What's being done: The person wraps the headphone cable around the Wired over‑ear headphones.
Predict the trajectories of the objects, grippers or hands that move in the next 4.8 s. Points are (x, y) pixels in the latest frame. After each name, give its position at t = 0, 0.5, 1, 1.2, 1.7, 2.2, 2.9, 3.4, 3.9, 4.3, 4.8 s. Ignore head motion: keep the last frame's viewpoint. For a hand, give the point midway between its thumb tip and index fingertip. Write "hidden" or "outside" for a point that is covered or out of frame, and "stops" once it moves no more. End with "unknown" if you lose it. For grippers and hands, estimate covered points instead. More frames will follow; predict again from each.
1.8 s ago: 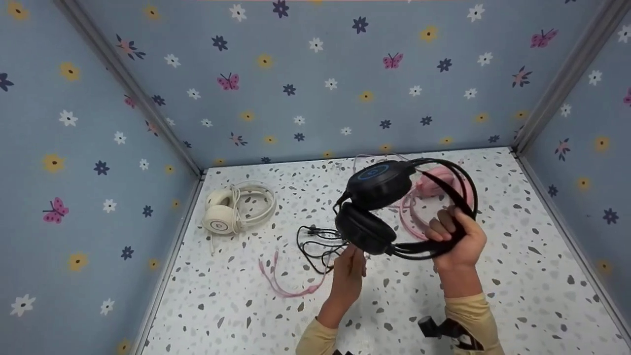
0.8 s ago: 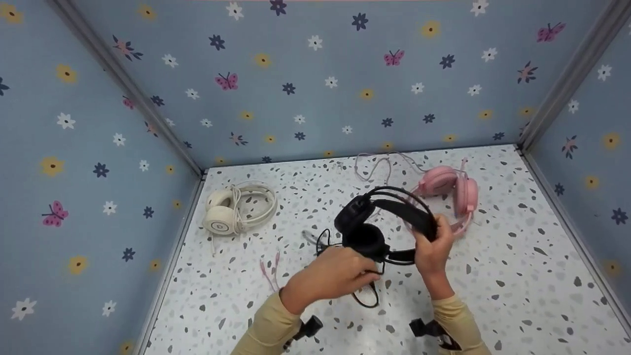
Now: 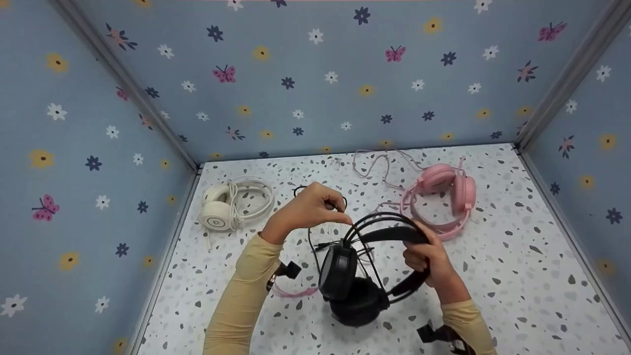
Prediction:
black wired over-ear headphones: (370, 271) (379, 271) (391, 213) (404, 205) (400, 222) (389, 251) (384, 290) (402, 280) (414, 207) (430, 192) (452, 191)
left hand: (338, 217) (342, 217) (369, 257) (375, 273) (360, 264) (355, 249) (346, 222) (350, 229) unknown
right hand: (399, 234) (418, 226) (440, 214) (450, 215) (438, 218) (418, 232) (414, 242) (446, 233) (465, 213) (480, 207) (488, 191)

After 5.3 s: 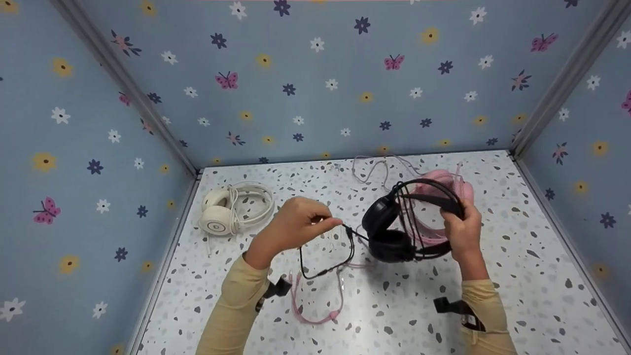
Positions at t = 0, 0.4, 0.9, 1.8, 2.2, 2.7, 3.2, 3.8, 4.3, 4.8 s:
black wired over-ear headphones: (408, 223) (395, 256) (389, 257) (399, 216) (414, 209) (406, 219) (382, 254) (384, 274) (386, 283) (396, 221)
left hand: (323, 223) (334, 196) (332, 196) (364, 237) (358, 272) (344, 263) (337, 222) (345, 225) (336, 209) unknown
right hand: (438, 206) (414, 221) (416, 216) (445, 212) (455, 208) (437, 208) (404, 226) (407, 235) (420, 236) (442, 228)

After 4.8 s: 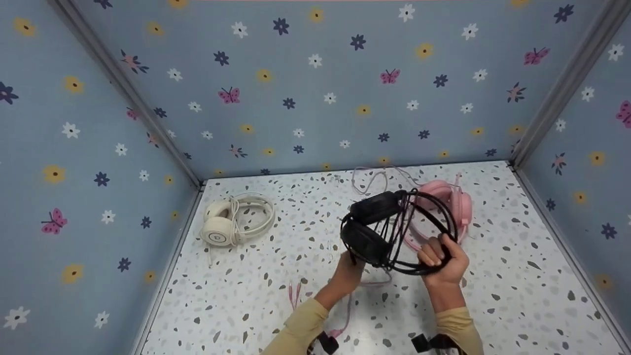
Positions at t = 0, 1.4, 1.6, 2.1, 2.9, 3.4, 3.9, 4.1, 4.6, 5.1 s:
black wired over-ear headphones: (392, 232) (377, 246) (359, 240) (317, 211) (309, 205) stops
right hand: (438, 238) (392, 272) (377, 268) (385, 275) (392, 287) (392, 290) (391, 296) (394, 296) (393, 305) (401, 290)

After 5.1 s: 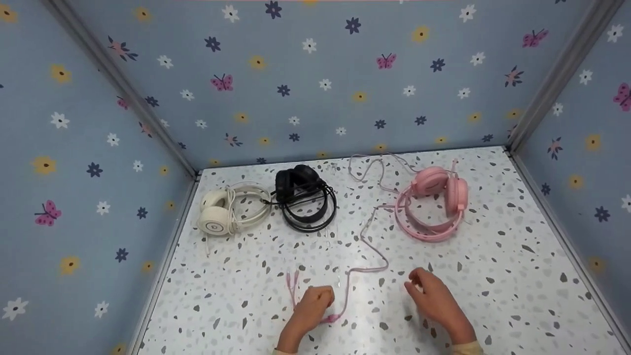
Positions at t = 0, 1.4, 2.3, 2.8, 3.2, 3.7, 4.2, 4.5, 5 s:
pink wired over-ear headphones: (433, 202) (432, 206) (447, 211) (428, 238) (434, 247) (426, 234) (427, 219) (428, 217) (422, 218)
left hand: (321, 294) (340, 304) (344, 302) (332, 259) (332, 230) (363, 236) (392, 262) (391, 269) (396, 265)
right hand: (398, 275) (399, 222) (464, 216) (465, 226) (482, 234) (489, 233) (469, 223) (467, 224) (453, 222)

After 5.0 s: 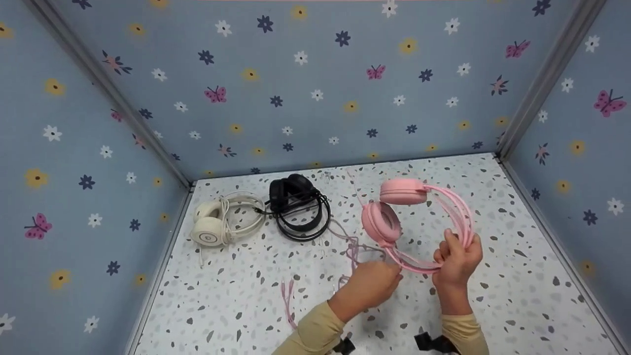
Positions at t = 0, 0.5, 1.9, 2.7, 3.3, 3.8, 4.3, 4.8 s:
pink wired over-ear headphones: (414, 224) (393, 258) (396, 246) (377, 281) (384, 282) (387, 280) (384, 268) (397, 242)
left hand: (390, 272) (363, 272) (373, 275) (343, 259) (332, 219) (309, 199) (339, 224) (357, 266)
right hand: (443, 227) (415, 241) (431, 236) (400, 251) (402, 257) (416, 260) (413, 249) (438, 237)

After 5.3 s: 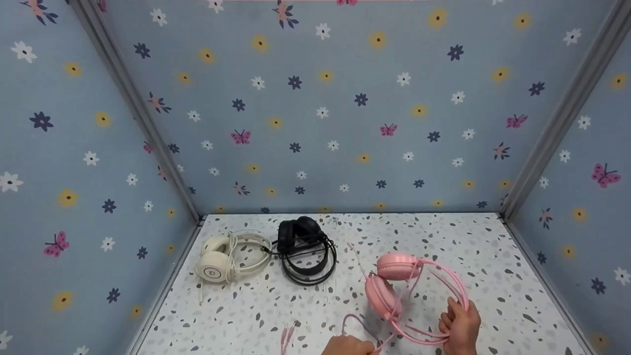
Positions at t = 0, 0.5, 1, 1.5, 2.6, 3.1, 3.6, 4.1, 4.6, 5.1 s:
pink wired over-ear headphones: (413, 297) (410, 315) (395, 330) (409, 328) (416, 288) (421, 280) (413, 288) (408, 302) (389, 345) (385, 339)
left hand: (366, 353) (357, 352) (347, 304) (328, 264) (359, 305) (349, 351) (330, 341) (320, 308) (321, 240) (332, 263)
right hand: (446, 294) (440, 301) (423, 305) (429, 303) (457, 284) (455, 273) (448, 280) (437, 286) (408, 304) (417, 297)

